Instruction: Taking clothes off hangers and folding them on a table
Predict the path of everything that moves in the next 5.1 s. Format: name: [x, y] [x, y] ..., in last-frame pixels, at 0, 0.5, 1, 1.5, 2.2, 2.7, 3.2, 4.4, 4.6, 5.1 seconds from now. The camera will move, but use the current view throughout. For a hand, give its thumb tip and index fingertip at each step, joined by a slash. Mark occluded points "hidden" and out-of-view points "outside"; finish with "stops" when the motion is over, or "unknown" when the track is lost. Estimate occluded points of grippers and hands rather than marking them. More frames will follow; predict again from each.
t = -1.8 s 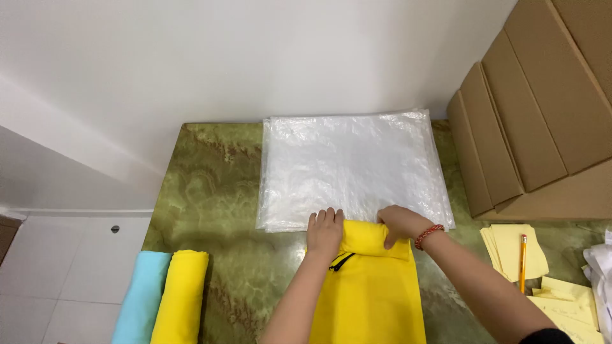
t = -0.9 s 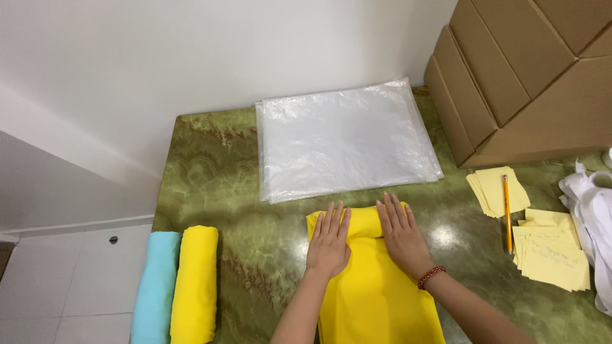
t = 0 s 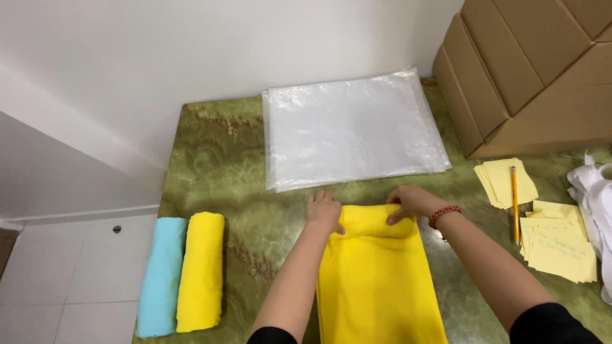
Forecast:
yellow shirt: [376, 270] [377, 274] [378, 300] [380, 308] [380, 277] [382, 271] [381, 274] [384, 288] [379, 294] [390, 299]
left hand: [343, 234]/[336, 207] [348, 240]/[340, 214] [344, 273]/[349, 247] [345, 275]/[339, 259] [345, 236]/[330, 207] [330, 228]/[332, 207] [341, 252]/[341, 243] [344, 256]/[347, 242] [346, 290]/[354, 263] [353, 288]/[353, 256]
right hand: [388, 229]/[390, 211] [391, 240]/[386, 212] [398, 269]/[396, 238] [398, 271]/[400, 249] [392, 232]/[387, 204] [399, 219]/[386, 192] [405, 236]/[404, 231] [407, 258]/[393, 235] [406, 287]/[399, 254] [407, 280]/[408, 248]

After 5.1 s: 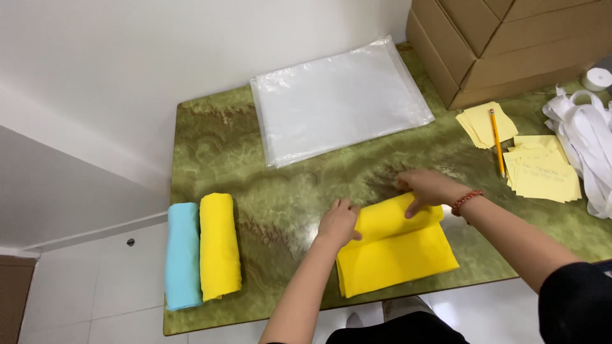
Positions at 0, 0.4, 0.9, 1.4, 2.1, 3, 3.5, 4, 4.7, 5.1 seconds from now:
yellow shirt: [394, 243] [394, 242] [380, 235] [377, 234] [376, 234] [372, 241] [314, 234] [244, 232] [249, 230] [254, 235]
left hand: [360, 239]/[356, 212] [360, 247]/[357, 210] [352, 236]/[350, 201] [367, 255]/[355, 222] [357, 249]/[347, 210] [362, 253]/[352, 228] [315, 265]/[298, 239] [279, 266]/[251, 244] [281, 265]/[262, 242] [304, 269]/[296, 250]
right hand: [407, 222]/[404, 194] [411, 228]/[396, 207] [401, 215]/[395, 192] [387, 257]/[399, 229] [392, 249]/[388, 218] [390, 249]/[386, 222] [334, 233]/[321, 210] [268, 214]/[233, 213] [305, 231]/[301, 203] [351, 244]/[351, 225]

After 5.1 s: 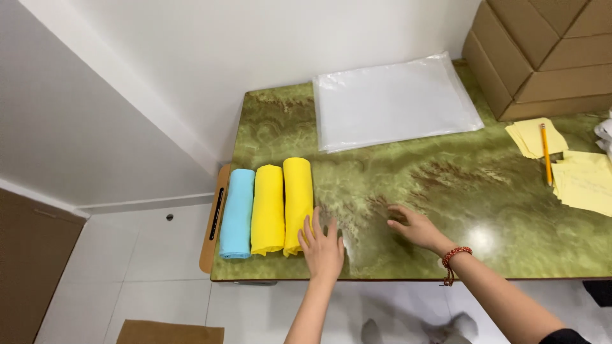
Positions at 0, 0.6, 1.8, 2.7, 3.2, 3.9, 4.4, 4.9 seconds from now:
left hand: [338, 240]/[334, 222] [611, 268]/outside unknown
right hand: [385, 224]/[386, 209] outside unknown

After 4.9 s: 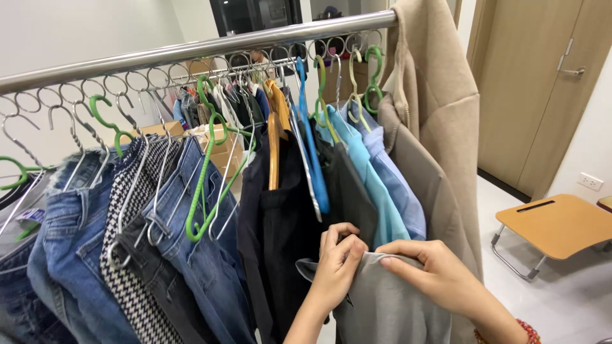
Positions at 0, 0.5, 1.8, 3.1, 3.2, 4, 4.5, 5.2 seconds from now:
grey t-shirt: [387, 304] outside hidden outside outside hidden hidden hidden
left hand: [359, 244]/[367, 254] [377, 338]/[374, 339] unknown
right hand: [382, 262]/[370, 260] [428, 310]/[417, 314] unknown

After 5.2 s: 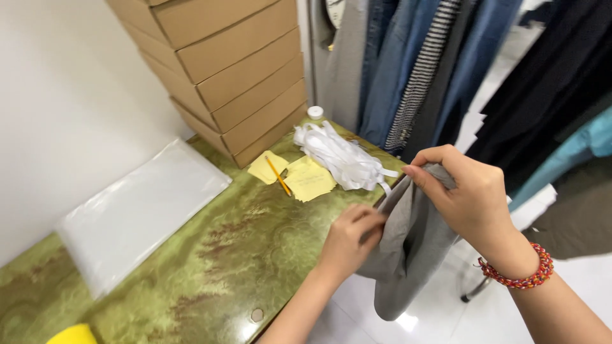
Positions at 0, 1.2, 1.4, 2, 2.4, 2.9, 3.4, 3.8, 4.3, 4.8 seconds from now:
grey t-shirt: [411, 244] [380, 233] [377, 228] [329, 253] [299, 274] [259, 322] [203, 261] [177, 228] [178, 223] [179, 218]
left hand: [379, 229]/[385, 219] [342, 246]/[348, 257] [325, 260]/[322, 260] [257, 326]/[250, 332] outside outside outside [85, 278]/[81, 287] [99, 254]/[96, 259] [137, 223]/[136, 213]
right hand: [411, 169]/[417, 167] [370, 183]/[364, 180] [369, 174]/[362, 173] [344, 197]/[348, 192] [301, 179]/[296, 176] [218, 232]/[216, 227] [146, 185]/[142, 181] [132, 168]/[137, 161] [160, 184]/[168, 180] [164, 183]/[172, 176]

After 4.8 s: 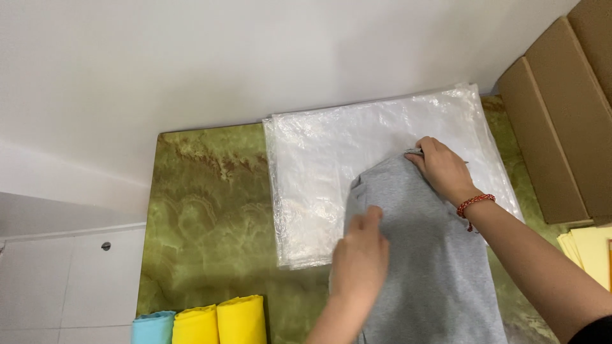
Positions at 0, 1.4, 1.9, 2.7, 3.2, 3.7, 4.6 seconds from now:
grey t-shirt: [421, 258] [424, 290] [430, 310] outside outside outside outside
left hand: [376, 239]/[379, 217] [376, 217]/[378, 197] [384, 248]/[379, 248] [371, 291]/[371, 276] [365, 314]/[371, 296] outside/[366, 319] outside
right hand: [408, 157]/[421, 152] [452, 219]/[450, 202] [464, 254]/[466, 241] [466, 289]/[465, 279] [476, 294]/[479, 285] [489, 338]/[486, 303] outside/[497, 308]

